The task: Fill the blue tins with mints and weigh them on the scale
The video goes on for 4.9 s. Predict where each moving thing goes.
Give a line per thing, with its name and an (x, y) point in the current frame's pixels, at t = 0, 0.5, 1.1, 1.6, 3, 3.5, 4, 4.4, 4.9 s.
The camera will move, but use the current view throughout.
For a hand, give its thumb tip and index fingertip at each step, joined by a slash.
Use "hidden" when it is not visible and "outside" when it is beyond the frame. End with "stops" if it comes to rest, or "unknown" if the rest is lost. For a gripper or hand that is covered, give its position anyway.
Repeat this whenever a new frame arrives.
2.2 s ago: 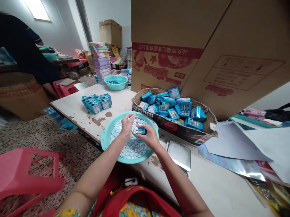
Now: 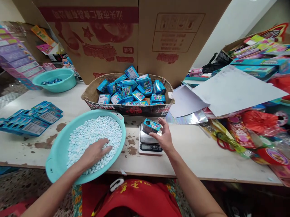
blue mint tin: (151, 127) (152, 127) (151, 128) (105, 134) (153, 128) stops
blue mint tin: hidden hidden hidden hidden (157, 85) (155, 88) (125, 126) (95, 134) (95, 133)
handful of white mints: hidden (83, 138) (85, 140) (84, 130) hidden hidden hidden hidden hidden
handful of white mints: hidden hidden hidden hidden hidden hidden (86, 139) (77, 133) (78, 131)
left hand: (110, 145)/(109, 144) (80, 125)/(81, 130) (83, 128)/(84, 132) (74, 108)/(79, 120) (106, 150)/(105, 142) (97, 141)/(96, 139) (84, 127)/(84, 131) (71, 114)/(73, 121) (74, 113)/(75, 120)
right hand: (151, 131)/(158, 120) (175, 132)/(177, 129) (156, 131)/(160, 122) (102, 141)/(104, 130) (156, 98)/(158, 90) (153, 90)/(153, 90) (124, 127)/(127, 118) (92, 141)/(93, 131) (92, 140)/(95, 132)

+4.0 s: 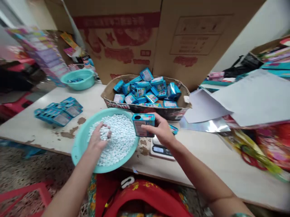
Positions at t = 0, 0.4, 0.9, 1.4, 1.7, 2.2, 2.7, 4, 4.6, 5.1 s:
blue mint tin: (144, 125) (115, 129) (115, 128) (116, 127) (118, 128) (126, 119) (119, 128) (116, 131) (116, 131) (182, 137)
handful of white mints: (105, 133) (101, 126) (102, 125) (104, 126) hidden hidden hidden hidden hidden hidden
left hand: (104, 122)/(104, 125) (98, 109)/(98, 115) (100, 108)/(99, 115) (102, 108)/(103, 114) (103, 110)/(107, 115) (128, 127)/(126, 124) (100, 121)/(101, 124) (100, 112)/(100, 118) (110, 113)/(108, 117) unknown
right hand: (143, 125)/(145, 117) (111, 135)/(112, 126) (111, 135)/(114, 127) (112, 133)/(117, 128) (114, 134)/(117, 127) (123, 122)/(126, 113) (118, 133)/(118, 126) (111, 136)/(112, 129) (110, 135)/(114, 127) (180, 140)/(187, 131)

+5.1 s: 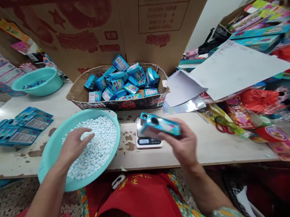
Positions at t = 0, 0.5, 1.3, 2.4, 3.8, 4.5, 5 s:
blue mint tin: (145, 118) (145, 118) (95, 127) (149, 123) (147, 120) (111, 117) (61, 111)
blue mint tin: (161, 127) (179, 129) stops
right hand: (155, 133)/(161, 121) (159, 130)/(173, 117) (98, 130)/(88, 130) (159, 125)/(164, 116) (145, 124)/(148, 116) (100, 126)/(102, 116) (156, 123)/(165, 108)

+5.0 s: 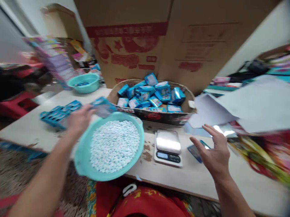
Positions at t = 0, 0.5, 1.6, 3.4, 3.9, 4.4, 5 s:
blue mint tin: (103, 107) (86, 120) stops
blue mint tin: (199, 151) (187, 138) (172, 137) stops
blue mint tin: hidden hidden (179, 95) (179, 95) (177, 93) (162, 118) (120, 138)
right hand: (188, 138)/(199, 126) (188, 141)/(191, 135) (183, 135)/(184, 129) (181, 122)/(185, 113) (174, 84)/(176, 86) (165, 115)/(164, 109) (116, 145)/(120, 134)

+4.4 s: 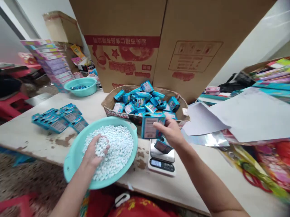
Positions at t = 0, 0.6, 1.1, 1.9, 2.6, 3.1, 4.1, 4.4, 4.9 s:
blue mint tin: (153, 126) (112, 145) (115, 141) (123, 138) (123, 140) (110, 141) (115, 141) (114, 141) (202, 149)
right hand: (155, 124)/(155, 117) (107, 153)/(111, 142) (110, 149)/(115, 140) (120, 142)/(124, 132) (119, 142)/(124, 134) (107, 148)/(111, 140) (109, 150)/(114, 140) (109, 148)/(115, 139) (200, 152)/(208, 145)

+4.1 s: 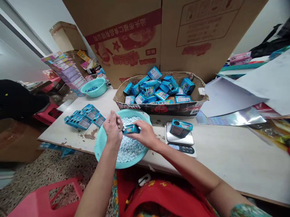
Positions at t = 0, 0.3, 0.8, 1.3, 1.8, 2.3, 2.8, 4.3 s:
blue mint tin: (181, 128) (181, 128) (181, 128) (181, 128) (178, 125) (152, 127) (139, 125) (230, 137)
blue mint tin: (131, 129) (130, 130) (225, 125) (228, 141) (201, 130) (184, 124) stops
left hand: (114, 111)/(118, 119) (110, 109)/(113, 118) (128, 128)/(128, 128) (141, 124)/(138, 125) (178, 125)/(178, 119) (143, 125)/(143, 120) (120, 125)/(124, 124) (176, 120)/(178, 117)
right hand: (127, 136)/(130, 128) (126, 135)/(130, 127) (222, 128)/(233, 120) (230, 140)/(237, 136) (201, 128)/(205, 124) (155, 132)/(155, 122) (139, 129)/(136, 123) (232, 140)/(236, 135)

